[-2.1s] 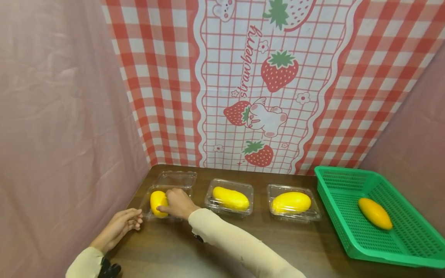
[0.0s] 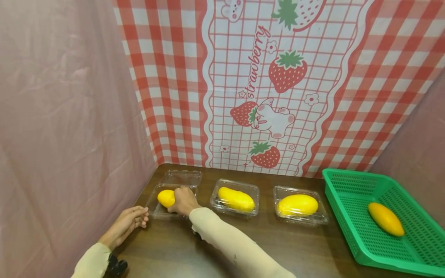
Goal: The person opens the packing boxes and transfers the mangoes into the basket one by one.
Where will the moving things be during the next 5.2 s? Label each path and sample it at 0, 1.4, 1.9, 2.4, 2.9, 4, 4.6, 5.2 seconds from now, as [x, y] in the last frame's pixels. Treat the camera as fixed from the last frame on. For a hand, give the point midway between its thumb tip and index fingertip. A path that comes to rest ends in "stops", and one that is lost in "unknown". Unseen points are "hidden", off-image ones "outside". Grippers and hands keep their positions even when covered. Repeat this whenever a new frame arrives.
small yellow mango: [169, 199] [180, 189] [191, 185] [197, 183] [205, 183] [220, 184] [230, 184] [242, 182]
right hand: [178, 205] [189, 194] [199, 190] [205, 187] [213, 187] [227, 187] [236, 186] [247, 187]

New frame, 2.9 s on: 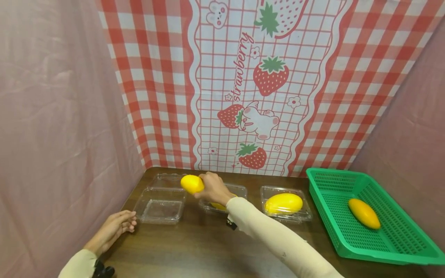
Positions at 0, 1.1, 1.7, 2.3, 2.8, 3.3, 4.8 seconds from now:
small yellow mango: [194, 185] [208, 185] [218, 185] [230, 182] [241, 181] [252, 180] [285, 177]
right hand: [201, 188] [215, 187] [224, 186] [235, 187] [246, 186] [256, 185] [290, 178]

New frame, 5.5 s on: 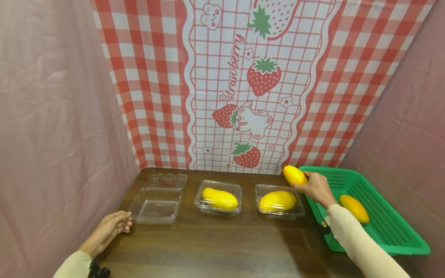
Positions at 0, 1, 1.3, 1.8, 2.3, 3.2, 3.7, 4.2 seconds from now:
small yellow mango: [296, 177] [318, 177] [324, 180] [333, 185] [336, 190] [335, 199] [334, 202] [334, 202]
right hand: [300, 179] [320, 182] [326, 185] [337, 191] [340, 195] [339, 202] stops

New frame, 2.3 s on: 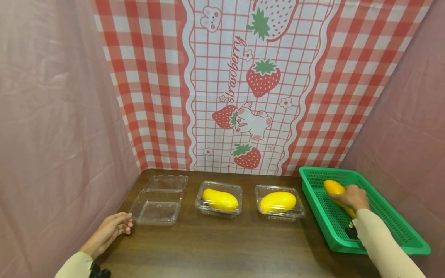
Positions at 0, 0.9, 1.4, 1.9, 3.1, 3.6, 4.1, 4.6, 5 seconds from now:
small yellow mango: [336, 190] [335, 199] [334, 202] stops
clear plastic clamshell box: [159, 205] [160, 204] [160, 204] [160, 204] [160, 197] [162, 190] stops
left hand: [138, 215] [138, 215] [138, 215] [139, 214] [143, 212] [159, 217] [183, 217] [196, 212] [201, 208]
right hand: [341, 195] [339, 202] [337, 204] [338, 205] [314, 183] [294, 185] [269, 190] [245, 195] [230, 201]

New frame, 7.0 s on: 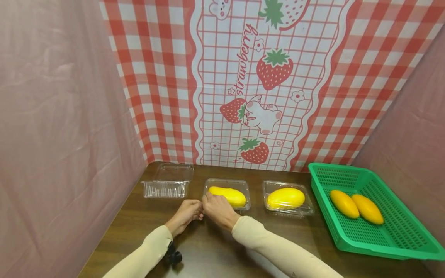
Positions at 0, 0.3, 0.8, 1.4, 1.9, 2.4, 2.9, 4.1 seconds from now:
right hand: [211, 201] [212, 201] [219, 201] [243, 205] [245, 193] [248, 178] [249, 167] [250, 172]

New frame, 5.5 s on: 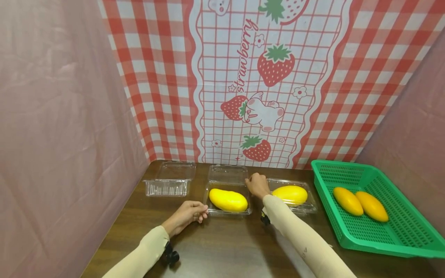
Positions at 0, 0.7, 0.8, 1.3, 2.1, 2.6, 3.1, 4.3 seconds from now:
long curved yellow mango: [228, 201] [228, 201] [228, 201] [228, 201] [227, 200] [227, 199] [227, 199] [232, 190]
right hand: [251, 183] [249, 179] [249, 179] [243, 185] [237, 200] [236, 201] [236, 201] [242, 191]

